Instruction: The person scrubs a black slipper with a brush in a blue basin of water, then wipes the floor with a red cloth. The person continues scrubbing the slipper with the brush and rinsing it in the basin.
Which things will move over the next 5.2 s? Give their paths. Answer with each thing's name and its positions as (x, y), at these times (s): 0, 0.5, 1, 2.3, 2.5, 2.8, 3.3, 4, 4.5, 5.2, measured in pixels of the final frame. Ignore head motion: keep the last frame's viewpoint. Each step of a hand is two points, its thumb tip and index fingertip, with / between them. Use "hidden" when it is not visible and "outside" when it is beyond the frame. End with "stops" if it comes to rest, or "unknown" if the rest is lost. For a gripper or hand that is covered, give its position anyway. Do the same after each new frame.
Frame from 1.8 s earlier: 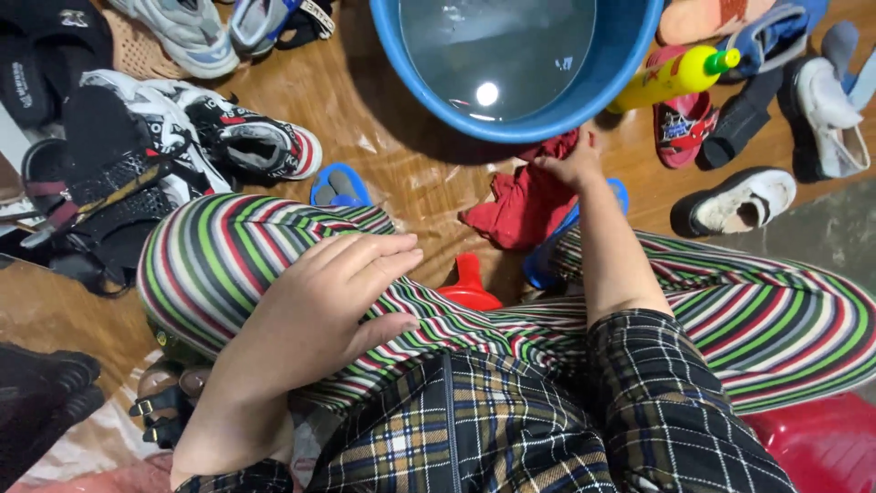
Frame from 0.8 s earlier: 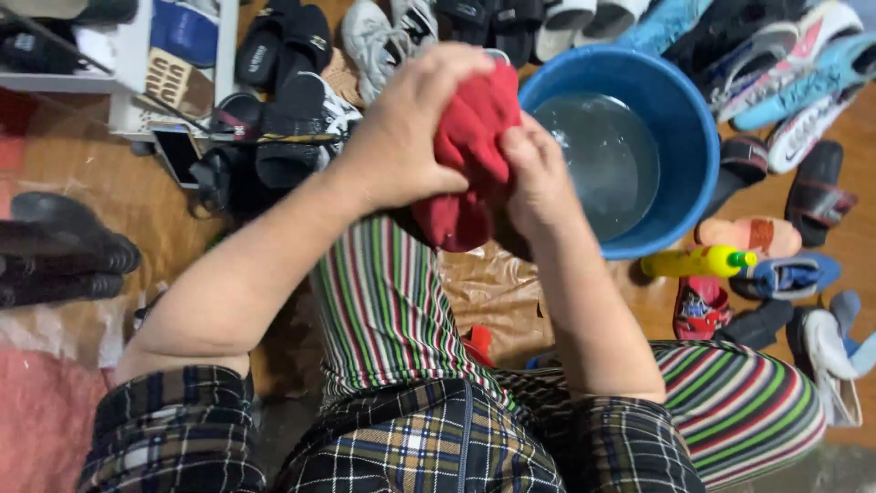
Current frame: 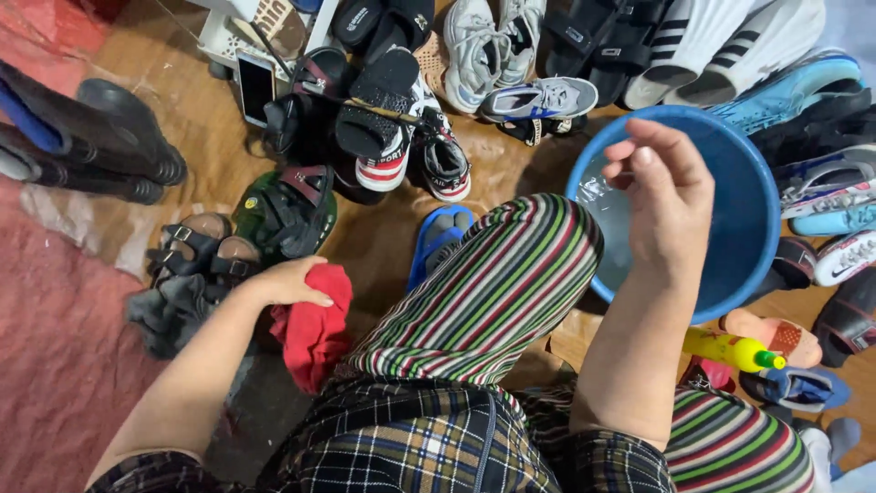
red cloth: (315, 329) (342, 311) stops
black slipper with woven strap: (376, 103) (376, 103) (374, 126) (651, 119) (650, 119) (655, 128) (680, 157) (680, 160) (678, 158) (663, 156)
dark toothbrush: (382, 112) (382, 112) (368, 127) (589, 233) (617, 246) (702, 221) (733, 194) (724, 192) (728, 206) (721, 178)
left hand: (329, 298)/(325, 262) (358, 171)/(330, 166) (356, 166)/(359, 172) (643, 81)/(620, 93) (644, 86)/(625, 97) (657, 95)/(639, 99) (688, 127)/(673, 126) (695, 128)/(685, 121) (682, 127)/(671, 123) (663, 125)/(641, 137)
right hand: (639, 154)/(635, 126) (460, 170)/(460, 147) (399, 150)/(408, 126) (613, 280)/(605, 281) (622, 273)/(622, 259) (684, 259)/(698, 242) (711, 229)/(726, 211) (700, 227)/(716, 213) (703, 235)/(722, 220) (687, 214)/(704, 199)

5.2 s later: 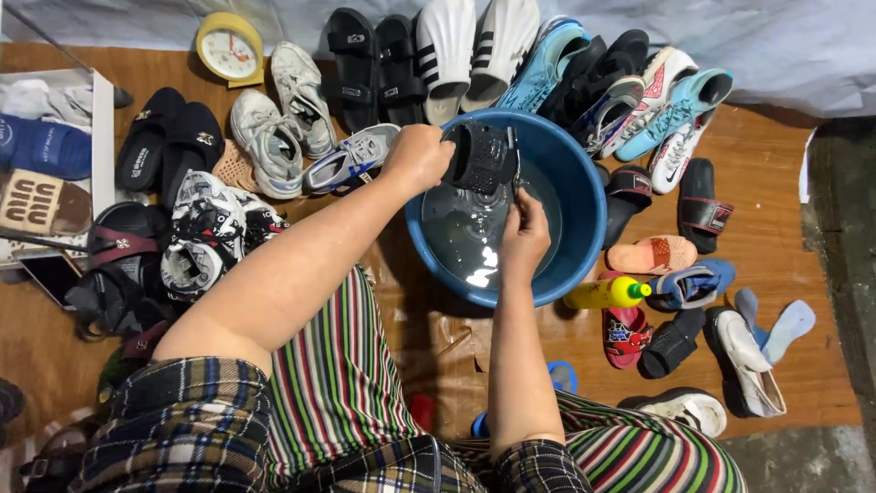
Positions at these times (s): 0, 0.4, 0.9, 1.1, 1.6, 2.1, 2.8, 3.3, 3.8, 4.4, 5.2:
black slipper with woven strap: (478, 156) (469, 151) (471, 136) (469, 135) (473, 136) (492, 146) (488, 140) (498, 144) (473, 145) (476, 149) (484, 148)
dark toothbrush: (517, 167) (502, 170) (485, 174) (500, 177) (482, 170) (492, 184) (497, 172) (539, 187) (527, 177) (493, 167) (537, 175)
left hand: (447, 144)/(441, 158) (442, 142)/(439, 153) (437, 135)/(439, 145) (438, 135)/(444, 148) (443, 142)/(449, 150) (449, 144)/(459, 156) (446, 141)/(456, 152) (448, 148)/(458, 157) (418, 149)/(434, 128) (436, 139)/(438, 135) (438, 134)/(446, 127)
right hand: (509, 208)/(513, 192) (501, 210)/(503, 195) (490, 217)/(495, 200) (499, 216)/(505, 197) (476, 219)/(488, 197) (479, 214)/(496, 194) (477, 216)/(493, 196) (505, 220)/(522, 204) (513, 216)/(520, 198) (496, 210)/(498, 194) (530, 214)/(535, 200)

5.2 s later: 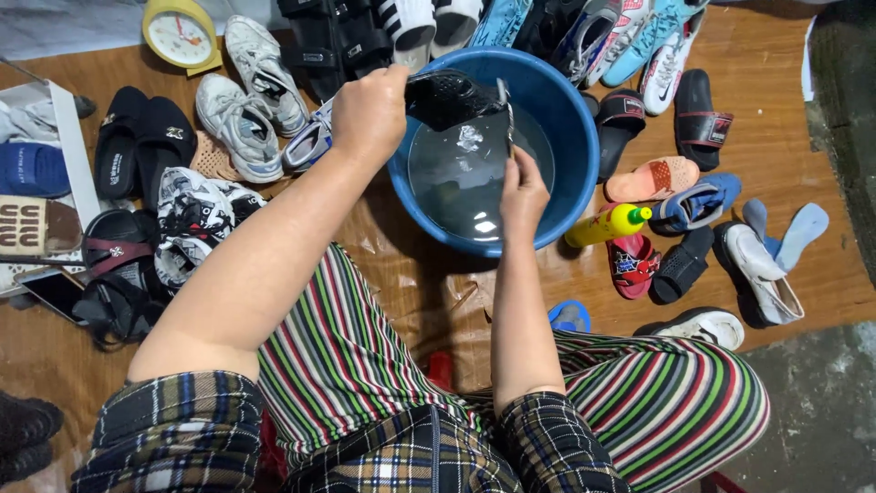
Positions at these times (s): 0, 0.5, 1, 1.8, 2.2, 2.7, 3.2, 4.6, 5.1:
black slipper with woven strap: (445, 100) (454, 105) (460, 117) (441, 93) (437, 94) (449, 118) (465, 121) (435, 105) (433, 100)
dark toothbrush: (509, 122) (523, 136) (535, 129) (514, 131) (515, 126) (509, 155) (522, 159) (501, 119) (472, 126)
left hand: (391, 93)/(400, 83) (394, 91)/(402, 80) (403, 102)/(407, 101) (385, 90)/(398, 78) (376, 90)/(385, 68) (411, 120)/(408, 103) (431, 141)/(425, 119) (402, 92)/(405, 83) (389, 79)/(396, 72)
right hand: (508, 166)/(511, 150) (523, 169)/(526, 158) (532, 165)/(533, 153) (513, 171)/(517, 154) (516, 168)/(518, 152) (519, 176)/(518, 159) (532, 177)/(531, 162) (498, 168)/(504, 140) (468, 175)/(476, 146)

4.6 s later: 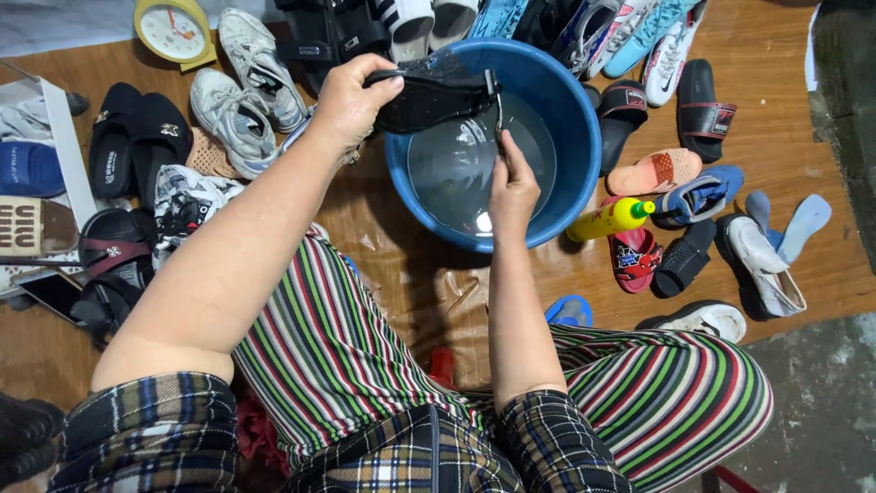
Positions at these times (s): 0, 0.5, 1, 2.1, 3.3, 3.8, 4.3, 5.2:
black slipper with woven strap: (430, 97) (428, 93) (428, 84) (404, 83) (428, 89) (433, 90) (424, 78) (429, 90)
dark toothbrush: (498, 111) (469, 119) (462, 117) (402, 134) (462, 118) (447, 113) (428, 119) (449, 111)
left hand: (396, 84)/(399, 75) (383, 71)/(389, 65) (376, 62)/(384, 59) (363, 59)/(378, 55) (374, 56)/(392, 52) (379, 58)/(394, 54) (364, 49)/(379, 43) (372, 52)/(389, 52)
right hand: (496, 161)/(501, 133) (466, 169)/(472, 139) (458, 175)/(464, 142) (423, 192)/(416, 153) (453, 177)/(467, 142) (443, 180)/(454, 140) (436, 186)/(444, 147) (453, 176)/(464, 139)

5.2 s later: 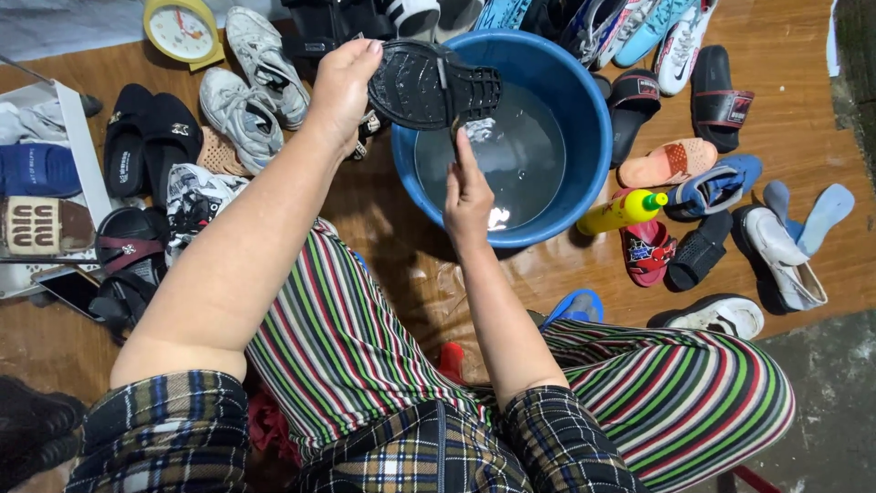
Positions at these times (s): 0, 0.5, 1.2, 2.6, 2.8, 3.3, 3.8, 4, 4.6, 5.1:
black slipper with woven strap: (431, 86) (431, 84) (447, 106) (443, 124) (447, 125) (456, 115) (440, 85) (431, 87) (411, 96) (429, 94)
dark toothbrush: (452, 107) (477, 105) (511, 127) (521, 385) (529, 386) (503, 171) (494, 121) (499, 116) (492, 180) (505, 110)
left hand: (373, 49)/(390, 48) (372, 47)/(391, 49) (415, 88)/(403, 78) (442, 136)/(440, 128) (444, 130)/(439, 123) (436, 108)/(428, 99) (391, 81)/(391, 79) (384, 79)/(384, 80) (372, 83)/(377, 93) (381, 86)/(383, 88)
right hand: (457, 173)/(467, 135) (475, 167)/(487, 133) (513, 155)/(524, 135) (511, 401)/(512, 395) (523, 406)/(527, 401) (505, 244)/(511, 208) (506, 173)/(498, 141) (511, 173)/(507, 141) (510, 197)/(503, 189) (521, 162)/(513, 131)

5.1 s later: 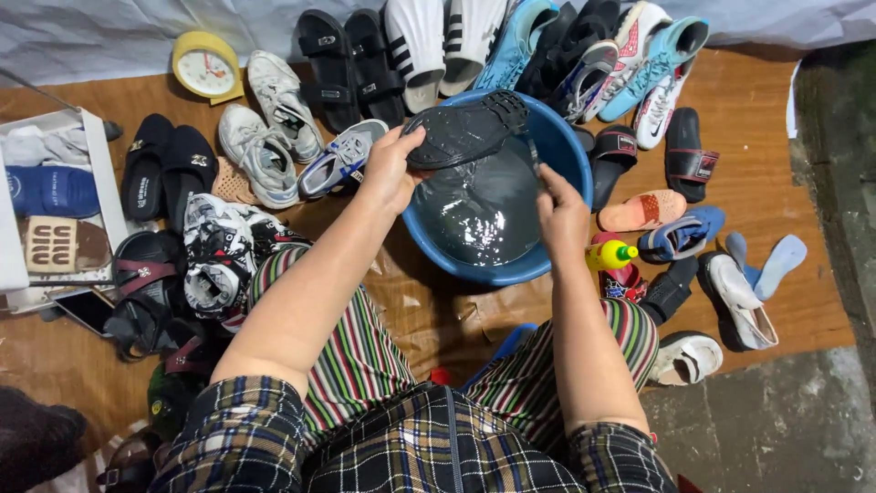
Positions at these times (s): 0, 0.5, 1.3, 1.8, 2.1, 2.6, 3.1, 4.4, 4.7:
black slipper with woven strap: (463, 131) (475, 140) (478, 113) (486, 123) (477, 122) (468, 123) (472, 130) (474, 120) (479, 123)
dark toothbrush: (532, 151) (540, 148) (528, 144) (531, 138) (501, 148) (508, 154) (516, 145) (494, 149) (553, 130)
left hand: (421, 123)/(420, 123) (435, 130)/(429, 124) (454, 152)/(452, 139) (456, 155)/(454, 143) (452, 157)/(453, 152) (463, 156)/(455, 169) (472, 163)/(459, 175) (451, 152)/(452, 147) (451, 151)/(452, 146)
right hand: (545, 197)/(539, 170) (544, 188)/(542, 160) (535, 189)/(534, 161) (535, 183)/(536, 155) (515, 191)/(512, 163) (523, 195)/(516, 166) (536, 191)/(527, 164) (512, 195)/(509, 169) (552, 180)/(554, 151)

